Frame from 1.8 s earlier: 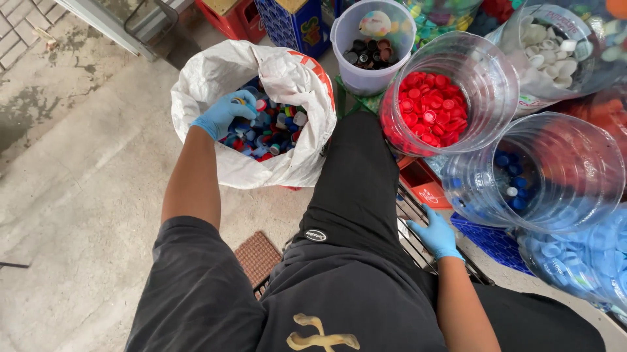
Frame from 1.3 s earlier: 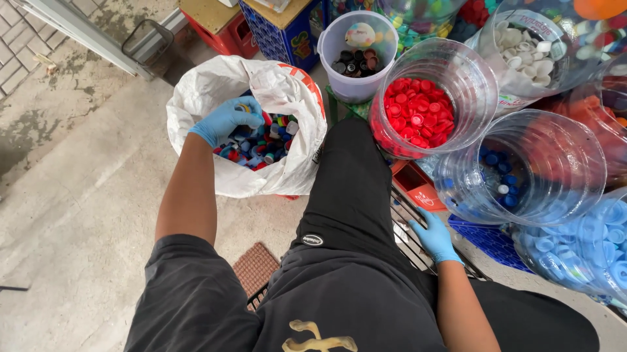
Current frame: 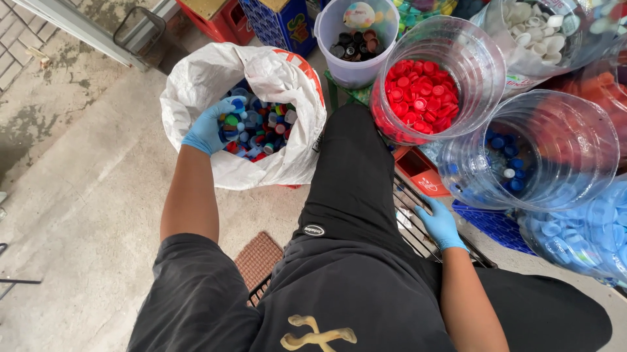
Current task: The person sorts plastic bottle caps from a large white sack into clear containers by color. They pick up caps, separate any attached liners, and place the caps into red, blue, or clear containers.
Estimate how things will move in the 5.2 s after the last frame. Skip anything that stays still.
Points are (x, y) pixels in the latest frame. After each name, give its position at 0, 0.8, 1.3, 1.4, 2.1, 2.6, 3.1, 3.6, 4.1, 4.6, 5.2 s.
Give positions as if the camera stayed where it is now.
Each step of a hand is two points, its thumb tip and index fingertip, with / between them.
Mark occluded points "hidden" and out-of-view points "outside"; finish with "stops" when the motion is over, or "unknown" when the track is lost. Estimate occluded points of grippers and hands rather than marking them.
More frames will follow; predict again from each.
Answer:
handful of mixed bottle caps: (231, 122) (229, 122) (228, 124) (229, 122) (231, 122) (232, 121) (233, 120) (234, 119) (221, 116) (215, 108) (446, 152)
white cap with red inside: hidden hidden hidden hidden hidden hidden hidden hidden (232, 127) (229, 119) (450, 179)
dark blue bottle cap: hidden hidden hidden hidden hidden hidden hidden hidden hidden (204, 86) (455, 136)
lime green bottle cap: hidden hidden hidden hidden hidden hidden hidden hidden (223, 104) (216, 92) (466, 142)
left hand: (235, 108)/(241, 100) (230, 95)/(234, 109) (221, 88)/(237, 110) (218, 87)/(239, 110) (215, 87)/(237, 100) (284, 117)/(274, 107) (295, 121)/(294, 118) (247, 110)/(245, 102) (218, 96)/(219, 90) (212, 94)/(206, 90) (451, 148)/(445, 132)
right hand: (414, 206)/(423, 196) (414, 207)/(424, 198) (416, 207)/(424, 198) (416, 207)/(424, 198) (415, 207)/(423, 197) (417, 207)/(425, 196) (415, 207)/(423, 196) (413, 206)/(422, 195) (416, 204)/(424, 195) (418, 206)/(425, 196) (434, 183)/(460, 154)

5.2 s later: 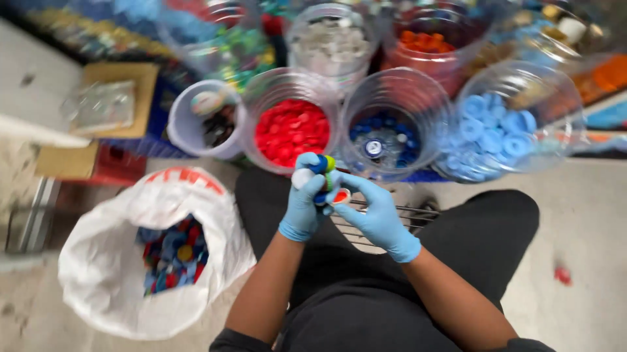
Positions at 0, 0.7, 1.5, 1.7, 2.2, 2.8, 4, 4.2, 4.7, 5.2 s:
handful of mixed bottle caps: (321, 180) (353, 169) (317, 171) (318, 177) (350, 193) (353, 188) (380, 175) (378, 174) (373, 179) (349, 189)
white cap with red inside: (340, 197) (376, 183) (334, 19) hidden hidden hidden hidden hidden hidden hidden
dark blue bottle cap: (318, 164) (350, 153) (315, 157) (315, 162) (354, 180) (356, 170) (385, 171) (385, 167) (383, 172) hidden
lime green bottle cap: (329, 163) (359, 152) (325, 156) (326, 161) (367, 182) (366, 178) hidden hidden hidden hidden
white bottle cap: (303, 179) (336, 168) (300, 171) (300, 176) (334, 187) (337, 180) (368, 184) (368, 182) (364, 187) (335, 183)
green bottle cap: (329, 181) (361, 168) (325, 172) (326, 179) (358, 199) (357, 193) hidden hidden hidden hidden
left hand: (321, 176)/(311, 164) (361, 163)/(347, 153) (322, 167)/(314, 157) (322, 172)/(313, 158) (354, 191)/(353, 175) (359, 177)/(359, 164) (389, 177)/(390, 152) (388, 179)/(382, 150) (385, 179)/(383, 160) (358, 180)/(362, 167)
right hand: (332, 208)/(333, 173) (371, 186)/(376, 152) (382, 56)/(386, 10) (342, 151)/(334, 131) (362, 188)/(358, 161) (360, 182)/(361, 159) (381, 170)/(393, 142) (383, 169)/(385, 152) (392, 167)/(386, 160) (396, 147)/(402, 125)

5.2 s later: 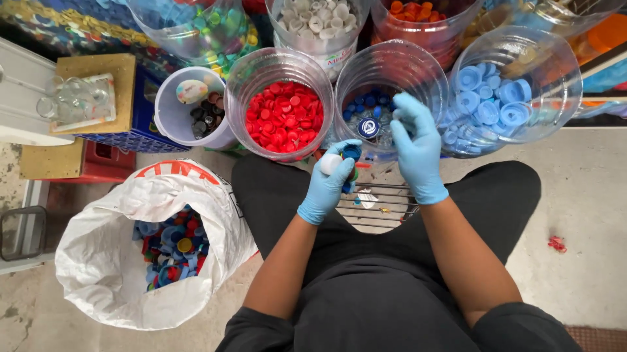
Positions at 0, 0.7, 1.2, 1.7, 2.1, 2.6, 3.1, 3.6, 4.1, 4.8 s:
handful of mixed bottle caps: (346, 168) (346, 178) (340, 183) (352, 180) (353, 182) (335, 190) (342, 186) (314, 189) (341, 178) (356, 195)
dark teal bottle cap: (352, 152) (385, 148) (463, 132) hidden hidden hidden hidden hidden hidden hidden
red bottle cap: hidden (354, 165) (348, 168) (361, 166) (378, 159) hidden hidden hidden hidden hidden
lime green bottle cap: hidden hidden hidden hidden (362, 170) (343, 175) (354, 167) hidden hidden hidden
white bottle cap: (331, 163) (331, 168) (326, 170) (339, 167) (341, 169) (323, 176) (329, 174) (303, 179) (333, 170) (446, 97)
green bottle cap: hidden (349, 182) (344, 186) (356, 184) (357, 185) (341, 192) (348, 187) hidden hidden hidden
left hand: (354, 158)/(357, 144) (350, 163)/(358, 156) (347, 169)/(353, 162) (361, 165)/(368, 157) (361, 168)/(369, 162) (342, 174)/(349, 162) (349, 170)/(356, 154) (330, 179)/(327, 180) (350, 180)/(348, 178) (363, 171)/(361, 176)
right hand: (391, 122)/(396, 98) (374, 147)/(377, 143) (453, 128)/(458, 123) (378, 167)/(377, 147) (380, 160)/(379, 152) (344, 155)/(345, 116) (351, 173)/(354, 134) (248, 18)/outside (332, 182)/(321, 159) (443, 106)/(461, 79)

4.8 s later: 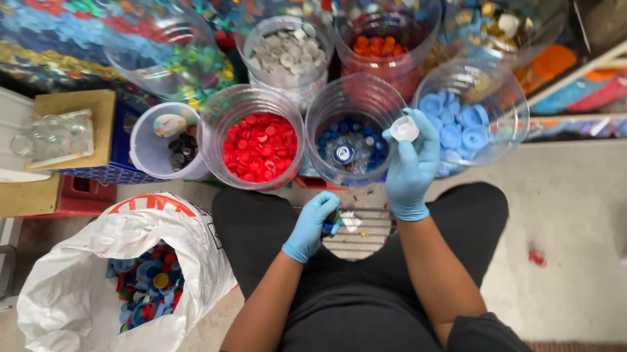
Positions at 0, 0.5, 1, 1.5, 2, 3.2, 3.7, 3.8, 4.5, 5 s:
handful of mixed bottle caps: (331, 223) (301, 193) (315, 191) (304, 196) (286, 205) (304, 213) (309, 206) (315, 205) stops
brown bottle cap: hidden (296, 184) (311, 184) (288, 167) hidden hidden hidden hidden hidden hidden
green bottle cap: hidden (302, 184) (319, 185) (306, 184) (288, 191) hidden hidden hidden hidden hidden
blue cap with white liner: hidden (300, 196) (315, 197) (303, 201) (283, 212) (298, 212) (305, 205) (311, 204) (361, 119) (355, 131)
left hand: (337, 198)/(335, 203) (289, 165)/(300, 174) (299, 160)/(312, 167) (287, 167)/(305, 172) (268, 180)/(280, 183) (295, 186)/(302, 186) (297, 171)/(307, 181) (300, 170)/(316, 178) (317, 190)/(318, 176) (320, 180)/(329, 171)
right hand: (402, 138)/(414, 113) (309, 164)/(300, 146) (308, 189)/(302, 172) (291, 170)/(283, 154) (206, 136)/(181, 112) unknown

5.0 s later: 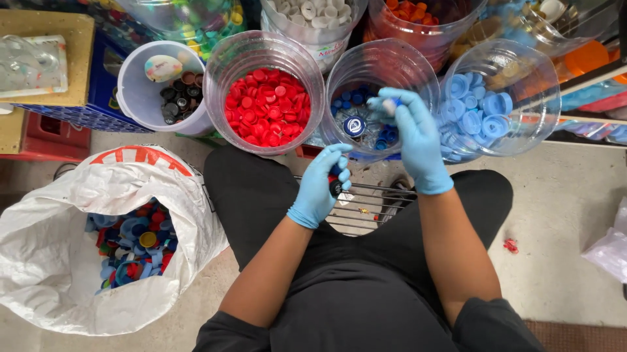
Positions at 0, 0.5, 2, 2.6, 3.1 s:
handful of mixed bottle caps: (335, 180) (347, 178) (299, 40) (339, 66) (368, 53)
blue cap with white liner: (393, 105) (360, 147) hidden hidden hidden
navy blue bottle cap: (335, 170) hidden hidden (364, 48) (388, 57)
left hand: (340, 154)/(349, 145) (361, 145)/(364, 146) (318, 10)/outside (370, 32)/(378, 36) (386, 67)/(393, 50)
right hand: (396, 101)/(382, 88) (365, 143)/(358, 134) (345, 175)/(331, 168) (335, 184)/(328, 178) (332, 188)/(323, 178)

